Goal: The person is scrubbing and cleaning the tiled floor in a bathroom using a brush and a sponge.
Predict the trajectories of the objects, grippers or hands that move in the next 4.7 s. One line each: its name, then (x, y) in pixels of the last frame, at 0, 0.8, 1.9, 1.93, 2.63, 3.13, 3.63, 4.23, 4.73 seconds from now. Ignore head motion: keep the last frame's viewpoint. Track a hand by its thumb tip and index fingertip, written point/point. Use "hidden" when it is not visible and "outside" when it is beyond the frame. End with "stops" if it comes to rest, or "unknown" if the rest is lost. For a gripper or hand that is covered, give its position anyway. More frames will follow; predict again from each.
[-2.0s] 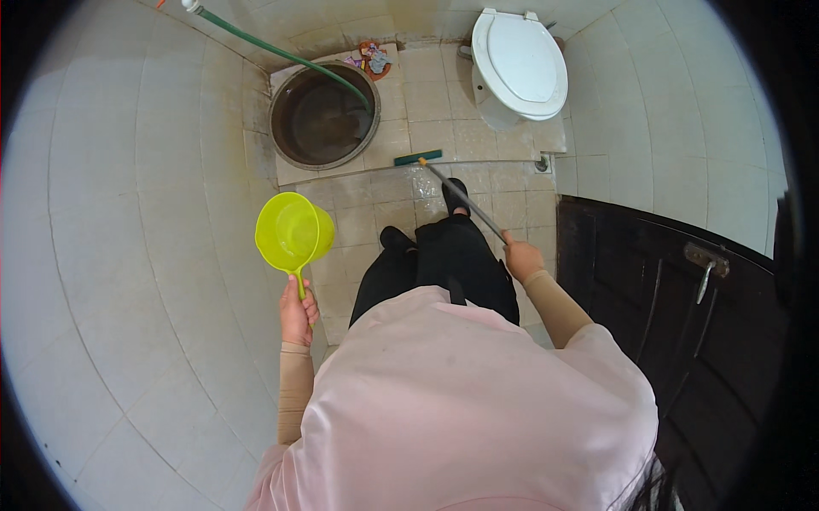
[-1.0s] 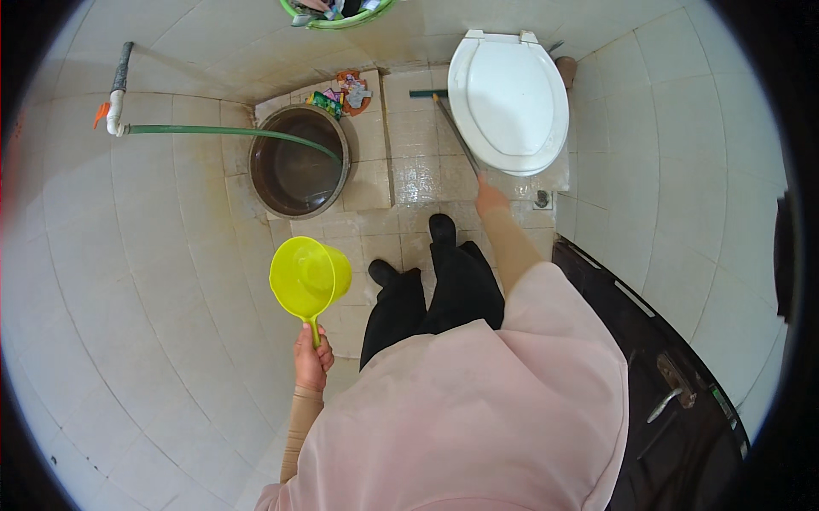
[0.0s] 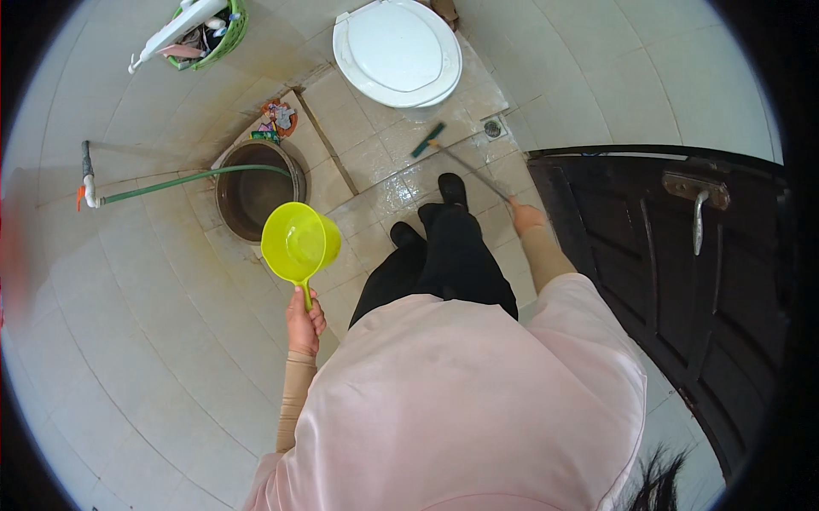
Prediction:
yellow-green plastic water dipper: (299, 244) (374, 146) (373, 139) (373, 141) (341, 186) (302, 281) (283, 336) (266, 320) (229, 287)
long-handled floor brush with green head: (468, 169) (489, 81) (513, 107) (516, 113) (504, 113) (414, 163) (341, 172) (308, 132) (319, 161)
left hand: (297, 287)/(314, 294) (361, 192)/(380, 209) (369, 182)/(394, 197) (370, 183)/(395, 197) (343, 231)/(369, 237) (316, 315)/(331, 315) (301, 357)/(313, 353) (282, 344)/(295, 340) (241, 312)/(254, 309)
right hand: (515, 213)/(507, 199) (514, 122)/(512, 115) (552, 150)/(549, 140) (556, 162)/(554, 152) (539, 152)/(539, 143) (414, 206)/(416, 207) (382, 200)/(381, 186) (338, 152)/(339, 143) (356, 189)/(356, 178)

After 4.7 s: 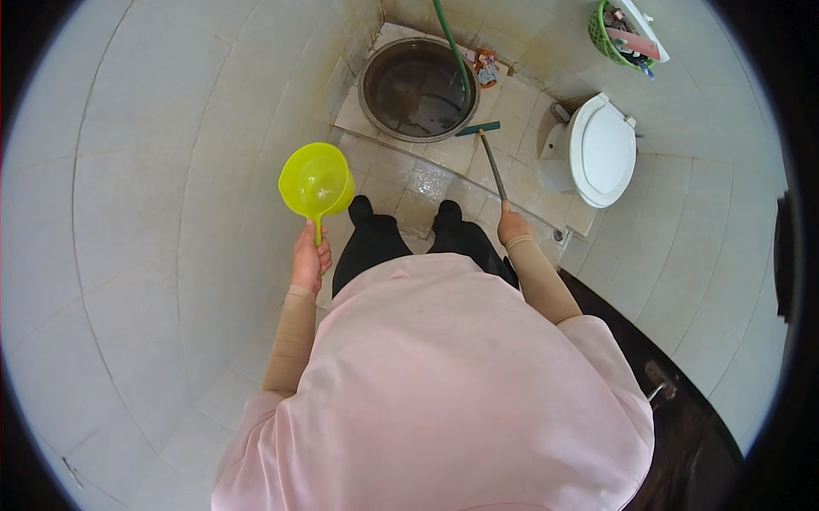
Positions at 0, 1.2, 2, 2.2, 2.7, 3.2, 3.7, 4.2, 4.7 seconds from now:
yellow-green plastic water dipper: (316, 183) (296, 182) (272, 208) (266, 217) (262, 218) (262, 197) (267, 190) (268, 182) hidden
long-handled floor brush with green head: (493, 166) (343, 192) (339, 154) (330, 180) (325, 131) (320, 99) (355, 28) (342, 67) (328, 64)
left hand: (307, 223)/(325, 233) (300, 193)/(299, 200) (260, 232)/(271, 242) (255, 244)/(266, 254) (254, 251)/(266, 259) (259, 234)/(271, 240) (269, 227)/(283, 230) (270, 221)/(284, 224) unknown
right hand: (503, 219)/(503, 209) (366, 240)/(376, 229) (359, 197)/(358, 179) (353, 227)/(354, 209) (343, 162)/(346, 153) (334, 109)/(338, 111) (383, 19)/(385, 20) (361, 72)/(364, 72) (342, 54)/(344, 54)

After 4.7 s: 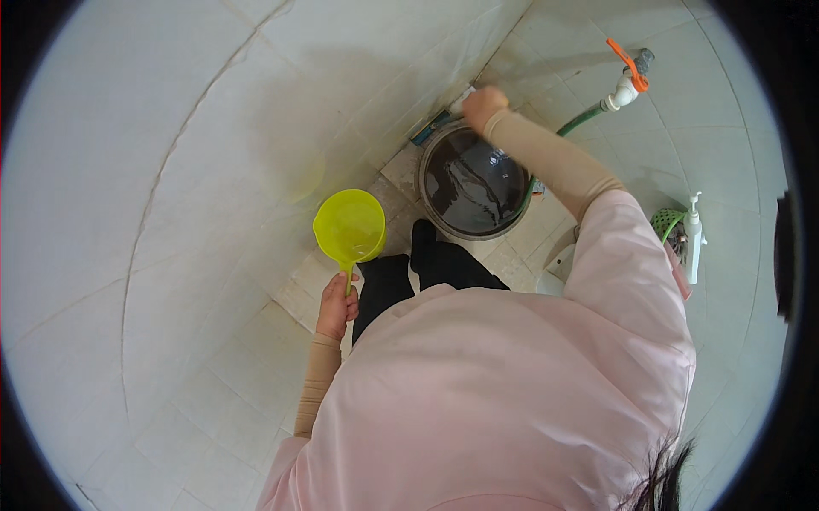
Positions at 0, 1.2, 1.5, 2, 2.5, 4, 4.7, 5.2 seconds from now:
yellow-green plastic water dipper: hidden hidden (346, 233) (349, 226) (352, 218) (366, 216) stops
long-handled floor brush with green head: (452, 118) (458, 104) (424, 141) (477, 100) (495, 110) (497, 108) (490, 93) (484, 97)
right hand: (473, 117)/(472, 116) (476, 105)/(476, 100) (455, 124)/(453, 119) (508, 98)/(509, 96) (512, 124)/(513, 121) (512, 130)/(513, 121) (510, 101)/(513, 103) (518, 90)/(519, 91)

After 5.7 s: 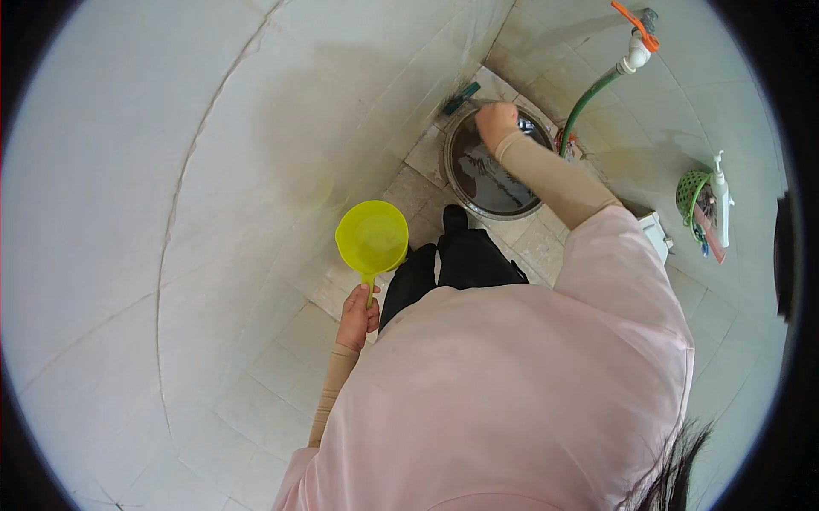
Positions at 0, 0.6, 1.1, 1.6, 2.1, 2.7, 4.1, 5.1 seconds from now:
yellow-green plastic water dipper: (372, 239) (371, 253) (383, 263) (445, 311) (525, 344) (540, 340) hidden (614, 302)
long-handled floor brush with green head: (475, 103) (455, 192) (501, 287) (509, 290) (537, 329) (545, 294) (574, 237) (554, 326)
left hand: (363, 286)/(377, 293) (357, 291)/(368, 298) (358, 289)/(366, 297) (404, 327)/(409, 333) (477, 358)/(475, 364) (490, 359)/(487, 365) unknown
right hand: (491, 125)/(492, 125) (477, 240)/(478, 227) (524, 339)/(525, 324) (529, 345)/(531, 335) (533, 377)/(535, 366) (534, 349)/(539, 336) (557, 281)/(560, 275) (547, 368)/(547, 366)

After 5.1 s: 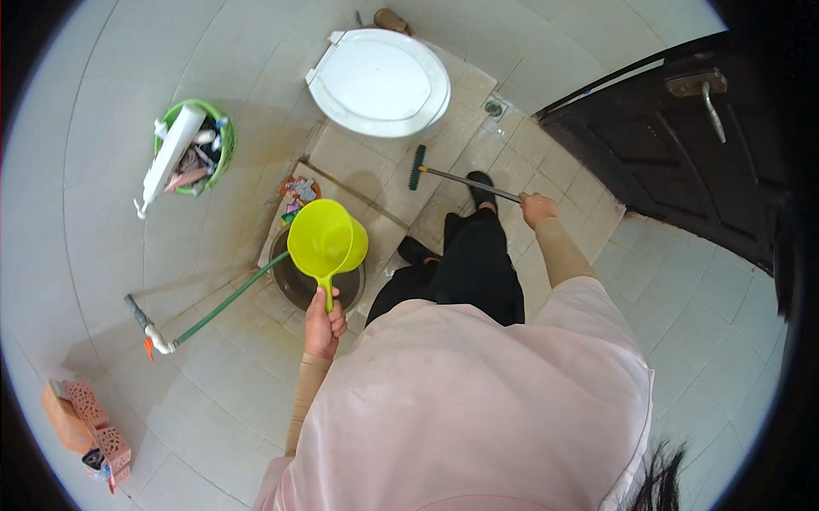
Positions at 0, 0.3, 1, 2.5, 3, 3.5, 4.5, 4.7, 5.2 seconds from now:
yellow-green plastic water dipper: (326, 241) (360, 213) (404, 179) (372, 234) (363, 219) stops
long-handled floor brush with green head: (471, 183) (534, 137) (440, 26) outside stops
small white hand scrub brush: (342, 119) (342, 119) (342, 119) (342, 119) (342, 119) (342, 119) (324, 146) (317, 168) (325, 144)
left hand: (320, 289)/(336, 293) (350, 259)/(370, 263) (408, 238)/(428, 237) (394, 245)/(405, 238) (391, 251)/(392, 256) (376, 237)/(370, 253) stops
right hand: (520, 204)/(521, 199) (576, 158)/(579, 157) outside (444, 209)/(447, 203) (381, 206)/(382, 197) (392, 159)/(392, 148) (329, 137)/(323, 126) (325, 160)/(313, 155) (323, 133)/(327, 128)

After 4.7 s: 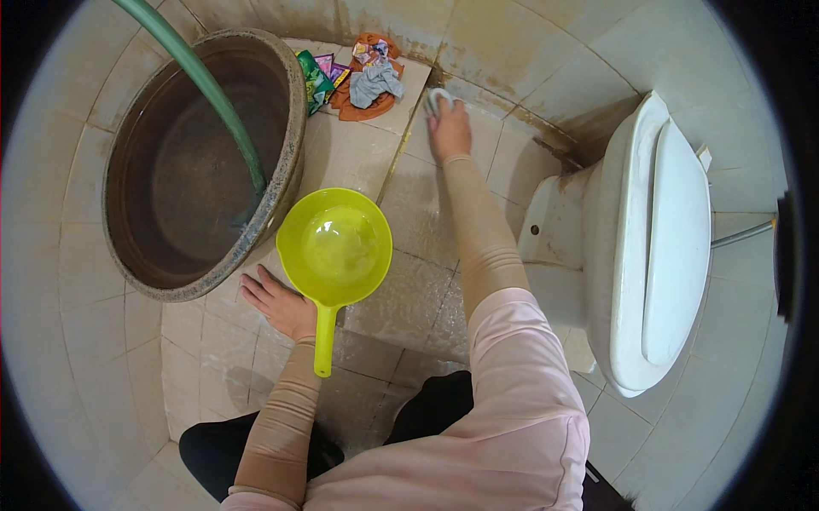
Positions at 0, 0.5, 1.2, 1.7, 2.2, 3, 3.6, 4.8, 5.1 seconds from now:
yellow-green plastic water dipper: (335, 250) (335, 250) (335, 250) (335, 250) (335, 250) (335, 250) (335, 250) (336, 244) (399, 223)
small white hand scrub brush: (440, 103) (490, 120) (459, 137) (497, 202) (515, 249) (443, 282) (466, 332) (429, 300) hidden
left hand: (309, 272)/(259, 266) (307, 272)/(259, 267) (307, 270)/(260, 266) (303, 269)/(260, 264) (292, 260)/(257, 260) (303, 257)/(258, 262) (301, 255)/(258, 257) (297, 256)/(257, 261) (301, 263)/(258, 264)
right hand: (432, 121)/(440, 99) (487, 115)/(490, 121) (444, 138)/(458, 144) (483, 204)/(496, 201) (487, 246)/(507, 236) (421, 285)/(432, 270) (450, 333)/(464, 324) (370, 264)/(388, 238) (428, 250)/(438, 219)

